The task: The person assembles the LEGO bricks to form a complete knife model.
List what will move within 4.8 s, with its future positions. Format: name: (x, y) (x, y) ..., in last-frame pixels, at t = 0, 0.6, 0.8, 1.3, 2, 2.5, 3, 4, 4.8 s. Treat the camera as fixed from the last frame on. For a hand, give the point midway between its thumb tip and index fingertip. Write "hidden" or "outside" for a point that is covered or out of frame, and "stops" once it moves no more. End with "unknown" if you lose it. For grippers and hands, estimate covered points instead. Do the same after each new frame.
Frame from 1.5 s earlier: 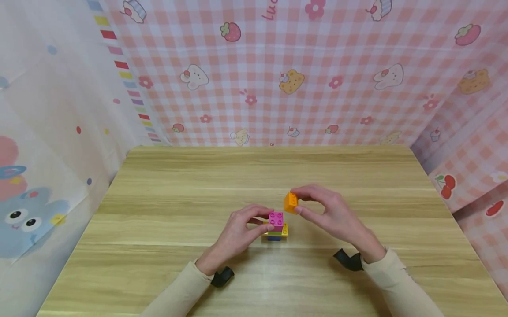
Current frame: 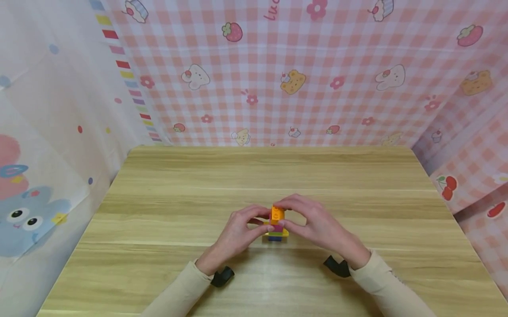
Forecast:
orange sloped LEGO brick: (278, 214) (278, 214) (278, 214) (277, 216) (277, 215) (277, 216) (276, 214) (278, 192) hidden
left hand: (273, 218) (273, 219) (273, 219) (273, 219) (273, 219) (272, 220) (274, 218) (254, 205) unknown
right hand: (274, 213) (274, 215) (274, 216) (274, 217) (273, 217) (275, 219) (275, 215) (277, 192) unknown

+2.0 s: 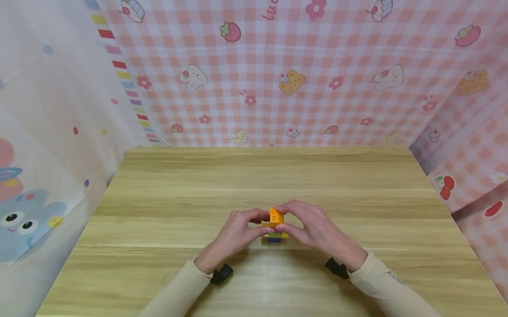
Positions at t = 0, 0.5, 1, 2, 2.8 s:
orange sloped LEGO brick: (276, 217) (276, 217) (276, 216) (277, 193) hidden
left hand: (272, 220) (272, 221) (273, 219) (253, 206) unknown
right hand: (273, 218) (274, 220) (274, 216) (276, 193) unknown

